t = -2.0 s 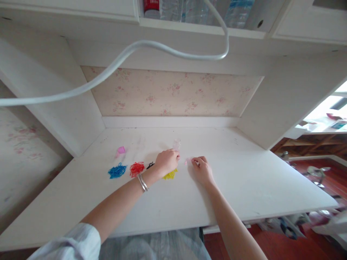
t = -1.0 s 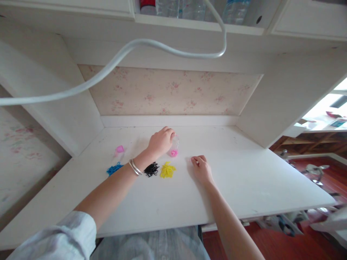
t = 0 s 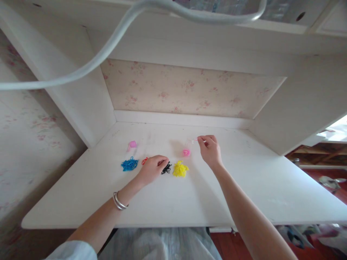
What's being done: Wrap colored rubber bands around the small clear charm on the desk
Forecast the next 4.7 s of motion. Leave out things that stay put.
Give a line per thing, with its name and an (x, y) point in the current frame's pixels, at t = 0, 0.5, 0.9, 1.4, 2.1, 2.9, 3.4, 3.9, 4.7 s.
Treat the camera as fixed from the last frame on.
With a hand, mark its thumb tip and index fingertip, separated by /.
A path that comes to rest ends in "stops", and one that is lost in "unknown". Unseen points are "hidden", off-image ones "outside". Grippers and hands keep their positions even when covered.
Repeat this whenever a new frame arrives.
small clear plastic jar: (188, 147) (188, 147) (188, 147) (180, 146) (181, 146) (175, 151) stops
yellow rubber band: hidden hidden hidden hidden hidden hidden hidden (181, 161) (185, 142)
left hand: (168, 161)/(170, 163) (164, 169)/(167, 171) (166, 174)/(170, 175) (166, 173)/(169, 174) (165, 173)/(169, 173) (164, 172)/(167, 173) (165, 173)/(168, 174) (173, 176)/(174, 178) (173, 174)/(173, 176)
right hand: (200, 139)/(198, 139) (192, 138)/(190, 138) (186, 145)/(191, 135) (179, 146)/(184, 136) (180, 148)/(183, 138) (175, 153)/(178, 142) (184, 153)/(185, 147) (184, 162)/(181, 162) (189, 143)/(187, 143)

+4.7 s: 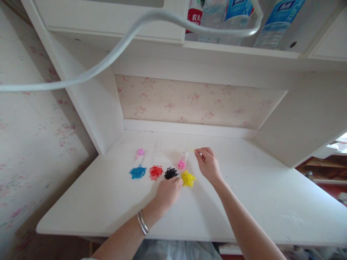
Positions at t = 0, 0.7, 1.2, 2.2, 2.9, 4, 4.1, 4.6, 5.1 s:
yellow rubber band: hidden (181, 180) (180, 164) (185, 151) hidden hidden hidden hidden hidden
yellow rubber band: hidden hidden hidden (195, 177) (200, 170) (187, 148) hidden hidden hidden
yellow rubber band: hidden hidden hidden hidden hidden hidden hidden (183, 183) (181, 152)
left hand: (181, 183)/(181, 186) (181, 181)/(181, 181) (179, 165)/(180, 165) (185, 150)/(187, 150) (186, 184)/(186, 183) (181, 184)/(180, 187) (181, 184)/(180, 188) (182, 185)/(183, 188) (179, 154)/(180, 154)
right hand: (197, 152)/(195, 152) (192, 150)/(188, 148) (199, 180)/(196, 177) (198, 179)/(195, 178) (205, 171)/(201, 172) (191, 150)/(187, 149) (194, 151)/(191, 151) (198, 178)/(194, 175) (198, 178)/(194, 178)

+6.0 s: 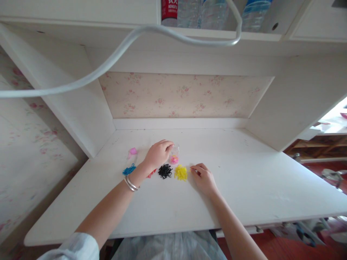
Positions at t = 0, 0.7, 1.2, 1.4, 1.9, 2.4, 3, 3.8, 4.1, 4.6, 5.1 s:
yellow rubber band: hidden hidden hidden hidden (173, 155) (176, 144) hidden hidden hidden hidden hidden
left hand: (172, 146)/(175, 146) (176, 180)/(175, 179) (174, 177)/(174, 179) (174, 175)/(175, 177) (171, 154)/(173, 155) (174, 143)/(176, 144) (172, 160)/(174, 163) (178, 179)/(178, 180) stops
right hand: (193, 169)/(190, 169) (181, 141)/(179, 140) (184, 144)/(181, 142) (187, 158)/(184, 158) (186, 169)/(183, 169) (187, 169)/(184, 169) (191, 171)/(186, 171) (190, 171)/(188, 170) (191, 170)/(189, 170) (193, 167)/(191, 167) (190, 151)/(189, 151)

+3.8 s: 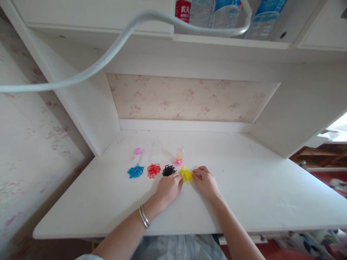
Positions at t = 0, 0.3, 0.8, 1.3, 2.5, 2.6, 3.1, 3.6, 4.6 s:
left hand: (182, 181)/(183, 182) (181, 179)/(180, 181) (181, 178)/(181, 179) (181, 178)/(181, 180) (180, 176)/(180, 177) (179, 175)/(180, 176) (179, 164)/(180, 165) (181, 144)/(182, 145) (183, 179)/(184, 182)
right hand: (195, 173)/(192, 172) (195, 172)/(193, 173) (198, 170)/(195, 170) (196, 153)/(194, 153) (189, 151)/(187, 151) (191, 160)/(189, 160) (193, 175)/(190, 174) (189, 182)/(185, 183) (190, 181)/(186, 182)

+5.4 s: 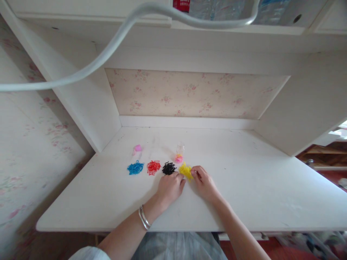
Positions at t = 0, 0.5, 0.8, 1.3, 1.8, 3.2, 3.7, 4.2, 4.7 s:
left hand: (184, 180)/(183, 181) (183, 179)/(183, 180) (183, 179)/(183, 179) (182, 178)/(182, 176) (181, 177)/(180, 177) (180, 174)/(180, 175) stops
right hand: (193, 172)/(191, 173) (194, 172)/(189, 170) (194, 172)/(191, 169) (196, 168)/(193, 167) (186, 141)/(185, 141) (196, 171)/(192, 170) (198, 169)/(196, 170) (201, 154)/(198, 154) (186, 141)/(182, 140)

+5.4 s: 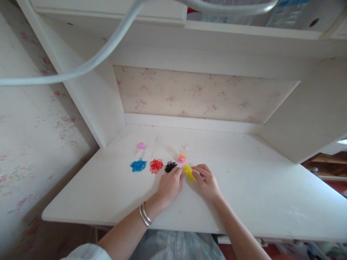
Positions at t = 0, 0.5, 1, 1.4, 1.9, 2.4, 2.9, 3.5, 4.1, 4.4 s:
yellow rubber band: hidden hidden (182, 164) (183, 139) (186, 144) hidden hidden hidden hidden hidden
left hand: (183, 172)/(183, 173) (184, 172)/(185, 174) (181, 166)/(182, 166) (181, 141)/(182, 141) (181, 145)/(184, 145) (180, 146)/(183, 143) (186, 170)/(187, 169) (176, 166)/(176, 168) (181, 171)/(181, 173) (185, 175)/(183, 177)
right hand: (194, 170)/(191, 168) (192, 174)/(189, 174) (196, 171)/(192, 170) (196, 172)/(192, 170) (197, 172)/(193, 170) (197, 171)/(193, 170) (202, 158)/(198, 157) (188, 142)/(187, 143) (200, 161)/(197, 161) (200, 170)/(197, 166)

